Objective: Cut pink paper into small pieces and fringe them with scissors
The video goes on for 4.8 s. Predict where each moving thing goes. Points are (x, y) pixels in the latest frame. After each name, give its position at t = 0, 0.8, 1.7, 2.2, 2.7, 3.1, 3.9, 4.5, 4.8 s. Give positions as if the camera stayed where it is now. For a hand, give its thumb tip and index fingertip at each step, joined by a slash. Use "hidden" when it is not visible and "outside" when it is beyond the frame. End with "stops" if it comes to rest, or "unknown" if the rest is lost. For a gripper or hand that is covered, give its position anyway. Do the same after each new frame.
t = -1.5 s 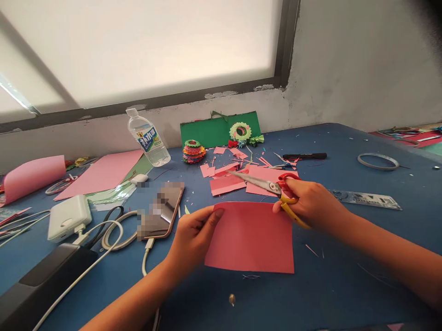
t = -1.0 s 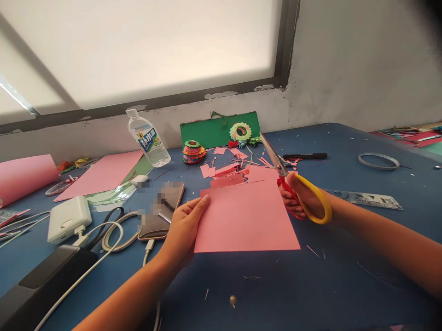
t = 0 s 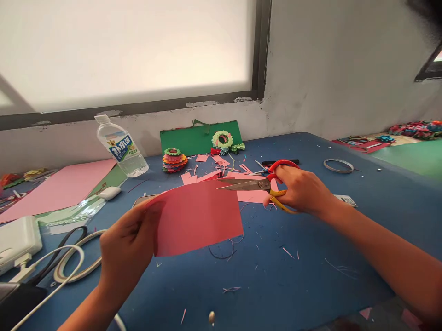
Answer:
scissors with red and yellow handles: (265, 184) (265, 183) (264, 187) (265, 185) (262, 187) (262, 190) stops
larger pink paper sheet: (198, 217) (197, 222) (194, 226) (196, 222) (196, 226) (194, 229) (194, 229) (202, 232) (203, 232)
left hand: (158, 206)/(165, 200) (152, 211)/(164, 208) (146, 211)/(157, 206) (154, 207)/(160, 202) (150, 209)/(163, 206) (148, 209)/(160, 205) (149, 208)/(161, 204) (162, 213)/(173, 208) (162, 211)/(172, 207)
right hand: (262, 196)/(275, 181) (263, 194)/(275, 175) (264, 194)/(275, 183) (260, 196)/(275, 184) (261, 197)/(273, 183) (261, 199)/(275, 188) (261, 199)/(275, 191) (260, 201)/(272, 190) (260, 200)/(274, 195)

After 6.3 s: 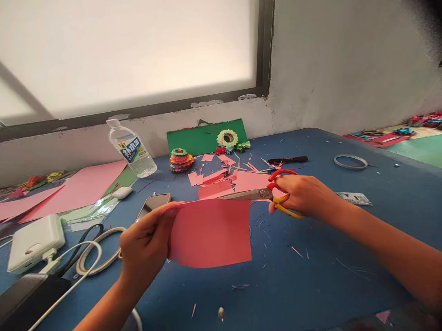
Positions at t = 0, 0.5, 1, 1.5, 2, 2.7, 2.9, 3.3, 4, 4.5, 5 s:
scissors with red and yellow handles: (266, 194) (264, 197) (264, 197) (263, 199) (263, 199) (261, 201) (260, 203) (259, 205) (255, 211) (253, 213) (250, 218)
larger pink paper sheet: (211, 234) (216, 237) (215, 237) (217, 238) (217, 239) (221, 241) (223, 243) (223, 244) (227, 249) (228, 251) (236, 259)
left hand: (172, 211)/(181, 207) (180, 215)/(190, 210) (180, 214)/(189, 209) (180, 215)/(191, 212) (181, 214)/(192, 210) (186, 216)/(197, 213) (188, 217)/(199, 214) (191, 217)/(201, 215) (196, 221)/(208, 219) (197, 223)/(207, 220) (206, 230)/(219, 229)
right hand: (264, 205)/(281, 197) (262, 213)/(275, 196) (263, 210)/(276, 200) (262, 215)/(272, 194) (262, 212)/(272, 197) (261, 214)/(273, 200) (261, 217)/(270, 199) (261, 216)/(272, 204) (255, 228)/(264, 207) (253, 233)/(263, 210) (249, 238)/(261, 216)

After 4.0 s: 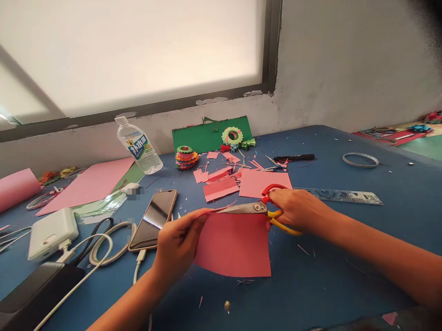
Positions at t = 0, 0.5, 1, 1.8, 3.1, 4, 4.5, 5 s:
scissors with red and yellow handles: (260, 208) (258, 211) (255, 215) (277, 178) (258, 209) (256, 216) (259, 203) (273, 181)
larger pink paper sheet: (233, 245) (234, 247) (242, 254) (234, 230) (239, 242) (240, 243) (239, 240) (230, 222)
left hand: (203, 216)/(215, 215) (204, 219)/(214, 216) (212, 226)/(225, 225) (204, 204)/(209, 204) (208, 221)/(217, 218) (209, 222)/(218, 222) (213, 214)/(217, 221) (202, 200)/(205, 201)
right hand: (261, 225)/(270, 205) (258, 229)/(268, 207) (255, 235)/(267, 213) (273, 189)/(276, 193) (259, 219)/(269, 201) (256, 236)/(267, 214) (258, 220)/(270, 204) (274, 186)/(283, 189)

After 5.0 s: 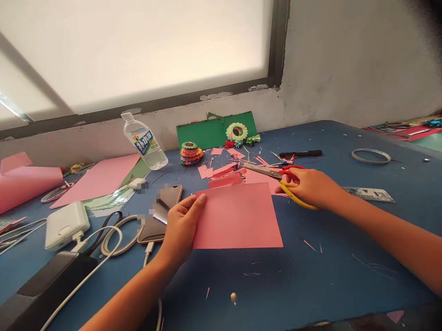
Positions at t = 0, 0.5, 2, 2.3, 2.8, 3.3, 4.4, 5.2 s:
scissors with red and yellow handles: (279, 177) (288, 170) (280, 184) (280, 182) (280, 184) (283, 173) (288, 168) (296, 161)
larger pink paper sheet: (236, 217) (232, 217) (230, 223) (228, 221) (227, 224) (234, 257) stops
left hand: (208, 195)/(211, 196) (209, 197)/(212, 199) (189, 203)/(196, 199) (187, 204)/(193, 199) (186, 205)/(193, 200) (218, 212)/(220, 220) unknown
right hand: (281, 182)/(289, 185) (281, 181)/(294, 178) (282, 183)/(295, 188) (278, 191)/(290, 180) (279, 190)/(292, 183) (282, 181)/(293, 180) (290, 176)/(294, 171) (298, 169)/(303, 163)

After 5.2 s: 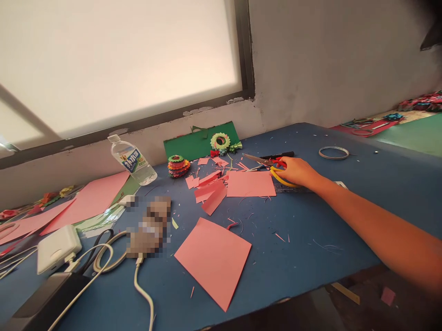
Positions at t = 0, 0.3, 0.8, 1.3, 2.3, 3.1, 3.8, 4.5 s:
scissors with red and yellow handles: (269, 165) (268, 165) (273, 159) (271, 165) (272, 158) (251, 184) (251, 203) (249, 210)
smaller pink paper sheet: (250, 184) (250, 184) (250, 184) (250, 184) hidden (199, 210) (196, 207) (196, 230)
narrow pink paper strip: (215, 200) (215, 200) (216, 198) (203, 188) hidden hidden hidden hidden
right hand: (271, 172)/(276, 165) (271, 172)/(274, 165) (272, 163)/(275, 165) (269, 169)/(278, 169) (271, 165)/(275, 162) (265, 185)/(259, 204) (272, 190)/(275, 228) (268, 184)/(270, 243)

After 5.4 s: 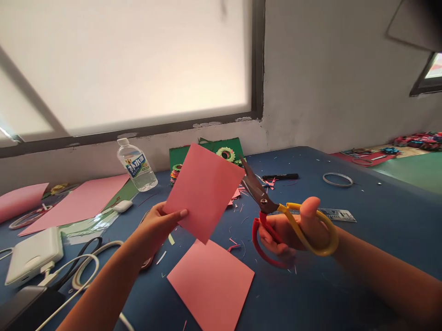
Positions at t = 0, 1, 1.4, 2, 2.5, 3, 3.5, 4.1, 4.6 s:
smaller pink paper sheet: (204, 191) (195, 183) (193, 182) (189, 183) (199, 190) (206, 190) (202, 189) (213, 200) (222, 200)
left hand: (190, 211)/(192, 207) (193, 200)/(191, 199) (192, 199)/(190, 193) (185, 199)/(185, 196) (193, 209)/(193, 202) (203, 209)/(203, 208) (201, 208)/(200, 208) (208, 217)/(207, 209) (218, 218)/(219, 218)
right hand: (307, 190)/(275, 242) (300, 197)/(265, 243) (307, 207)/(264, 240) (297, 203)/(266, 238) (296, 194)/(265, 243) (309, 200)/(266, 235) (291, 206)/(269, 235) (299, 191)/(269, 236) (308, 195)/(270, 232)

